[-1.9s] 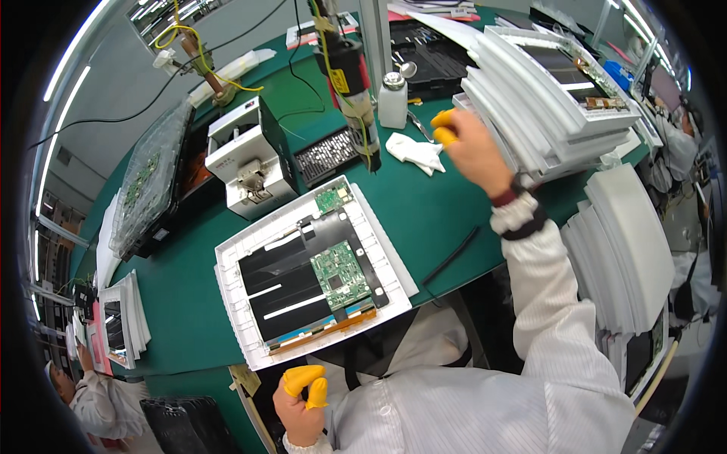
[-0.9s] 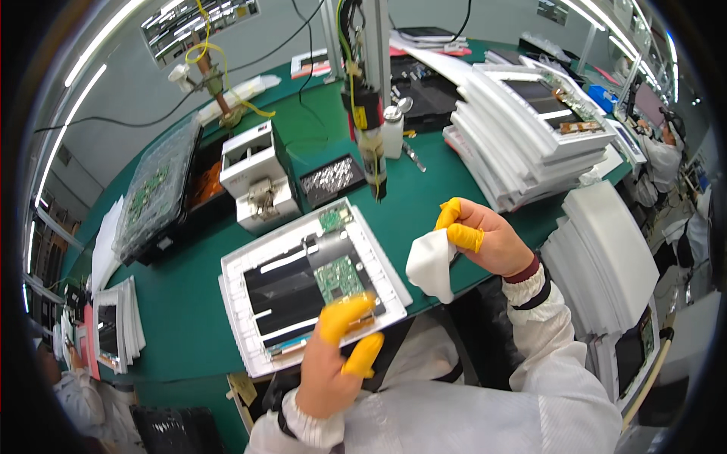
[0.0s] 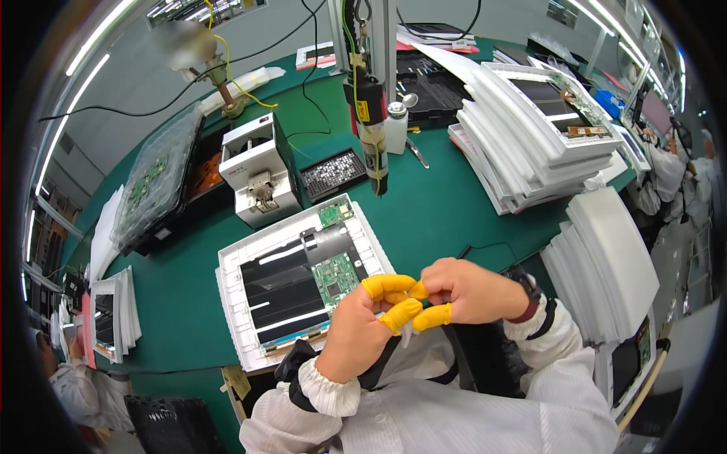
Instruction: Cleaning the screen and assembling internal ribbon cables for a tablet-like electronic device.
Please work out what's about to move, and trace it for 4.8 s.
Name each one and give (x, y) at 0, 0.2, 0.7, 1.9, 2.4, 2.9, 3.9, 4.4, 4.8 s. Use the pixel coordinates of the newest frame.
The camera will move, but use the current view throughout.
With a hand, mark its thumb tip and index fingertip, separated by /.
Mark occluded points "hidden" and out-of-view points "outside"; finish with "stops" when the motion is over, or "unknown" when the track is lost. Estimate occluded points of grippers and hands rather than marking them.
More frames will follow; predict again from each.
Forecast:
white cleaning cloth: (414, 302) (410, 311) (413, 316) (419, 287) (412, 102) (399, 107) (371, 293) (339, 319) (345, 319)
left hand: (414, 303)/(408, 284) (412, 306)/(408, 284) (403, 308)/(400, 286) (389, 319)/(375, 281) (318, 410)/(315, 387) (326, 409)/(323, 390) (321, 357)/(340, 335) (323, 351)/(349, 331) (325, 351)/(349, 331)
right hand: (418, 322)/(416, 302) (419, 324)/(412, 308) (406, 339)/(393, 319) (423, 270)/(410, 256) (423, 114)/(416, 104) (407, 118)/(403, 116) (399, 296)/(382, 295) (371, 318)/(356, 317) (378, 317)/(363, 318)

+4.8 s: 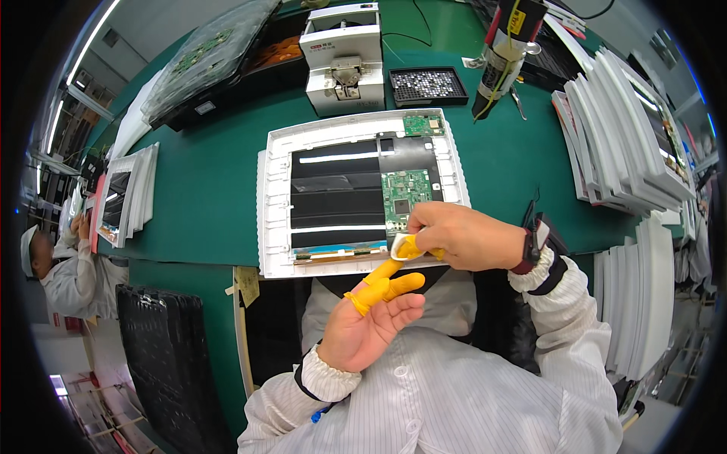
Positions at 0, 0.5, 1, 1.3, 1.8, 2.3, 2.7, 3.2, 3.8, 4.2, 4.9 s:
white cleaning cloth: (398, 246) (387, 248) (407, 238) (416, 238) (418, 247) (401, 247) (434, 234) (423, 242) (421, 245) (471, 208) (511, 111)
left hand: (367, 278)/(399, 262) (363, 278)/(399, 262) (366, 281)/(398, 261) (380, 277)/(410, 260) (386, 276)/(417, 259) (383, 276)/(414, 257) (400, 272)/(429, 257) (402, 275)/(430, 255) (403, 275)/(430, 256) (386, 276)/(420, 262) (245, 318)/(271, 304)
right hand: (435, 255)/(419, 252) (426, 257)/(410, 253) (445, 248)/(437, 244) (453, 253)/(442, 248) (450, 254)/(438, 252) (446, 255)/(436, 253) (468, 249)/(463, 247) (459, 255)/(450, 253) (455, 256)/(445, 256) (493, 230)/(486, 226) (518, 139)/(518, 126)

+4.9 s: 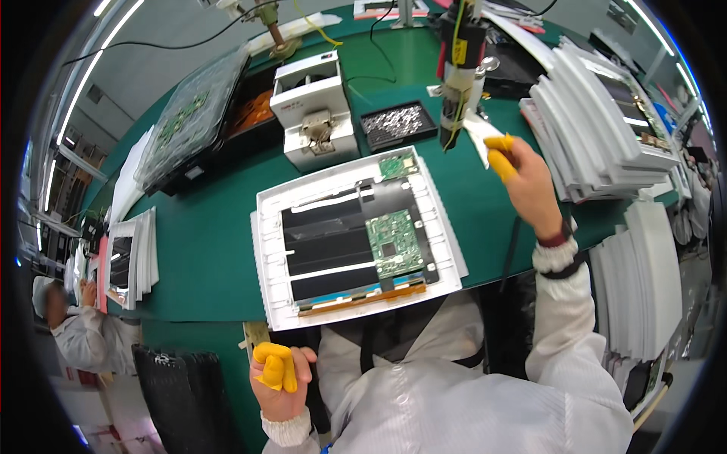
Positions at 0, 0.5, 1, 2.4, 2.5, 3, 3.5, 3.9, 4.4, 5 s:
left hand: (260, 367)/(282, 352) (333, 314)/(331, 299) (352, 297)/(350, 284) (305, 359)/(321, 339) (301, 355)/(320, 333) (262, 312)/(274, 297) (222, 296)/(216, 285) (276, 294)/(270, 284) (316, 285)/(306, 270) (400, 334)/(450, 328)
right hand: (489, 159)/(488, 147) (446, 236)/(442, 219) (444, 233)/(441, 221) (455, 228)/(459, 214) (453, 233)/(458, 218) (456, 226)/(462, 214) (443, 238)/(453, 234) (479, 235)/(478, 221) (503, 222)/(500, 209) (485, 240)/(481, 229)

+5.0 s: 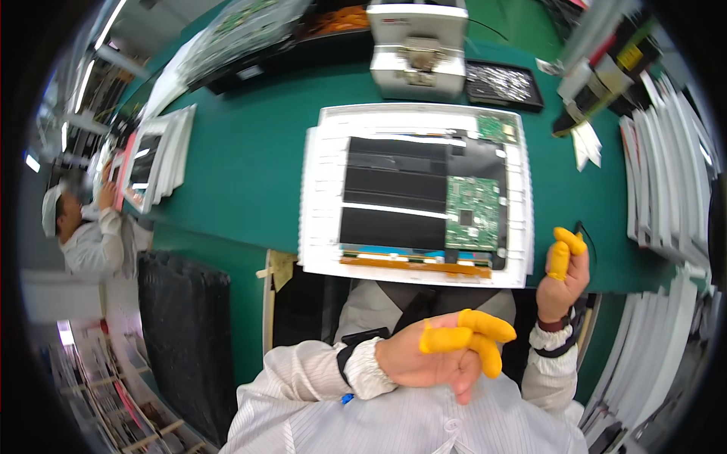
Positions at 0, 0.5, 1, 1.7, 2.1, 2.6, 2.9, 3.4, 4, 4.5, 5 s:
orange ribbon cable: (417, 267) (468, 270) (463, 267) (471, 255) (470, 258) (469, 267) stops
left hand: (457, 325)/(504, 330) (452, 276)/(459, 258) (450, 262)/(458, 244) (460, 261)/(467, 242) (461, 263)/(466, 243) (461, 262)/(467, 244) (461, 262)/(466, 246) (460, 262)/(467, 246) (447, 260)/(459, 251) stops
right hand: (555, 244)/(554, 230) (540, 242)/(544, 230) (533, 241)/(538, 228) (488, 265)/(498, 254) stops

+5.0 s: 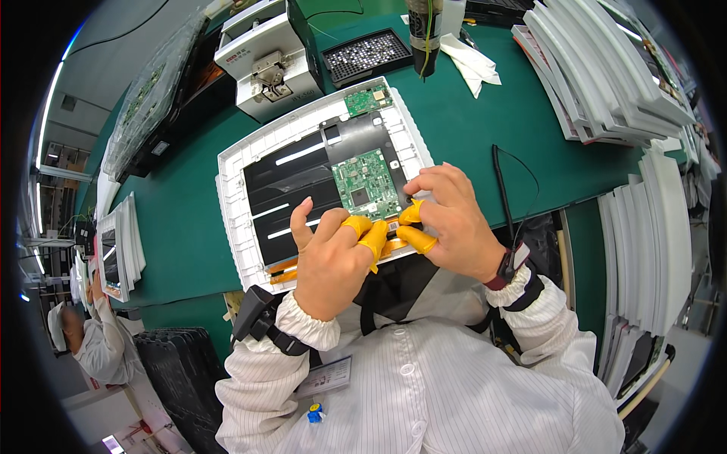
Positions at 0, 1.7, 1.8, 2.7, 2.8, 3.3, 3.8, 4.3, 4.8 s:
left hand: (371, 242)/(377, 229) (372, 244)/(376, 234) (372, 244)/(376, 234) (373, 244)/(379, 234) (372, 246)/(378, 236) (375, 250)/(380, 238) (375, 253)/(373, 252) (376, 253)/(382, 242) (377, 251)/(382, 239)

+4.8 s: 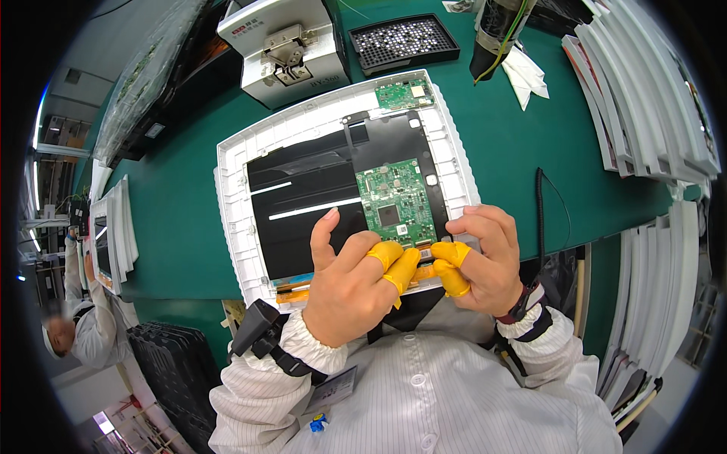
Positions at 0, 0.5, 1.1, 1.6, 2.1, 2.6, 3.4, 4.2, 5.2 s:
left hand: (399, 272)/(406, 260) (394, 276)/(403, 258) (397, 270)/(399, 259) (387, 275)/(391, 264) (393, 272)/(397, 263) (397, 277)/(405, 263) (392, 273)/(399, 257) (395, 275)/(395, 272) (397, 280)/(394, 278)
right hand: (441, 265)/(450, 254) (445, 260)/(453, 245) (437, 258)/(450, 247) (442, 254)/(451, 244) (442, 254)/(452, 247) (444, 252)/(456, 247) (437, 256)/(436, 239) (438, 256)/(446, 246) (440, 257)/(443, 243)

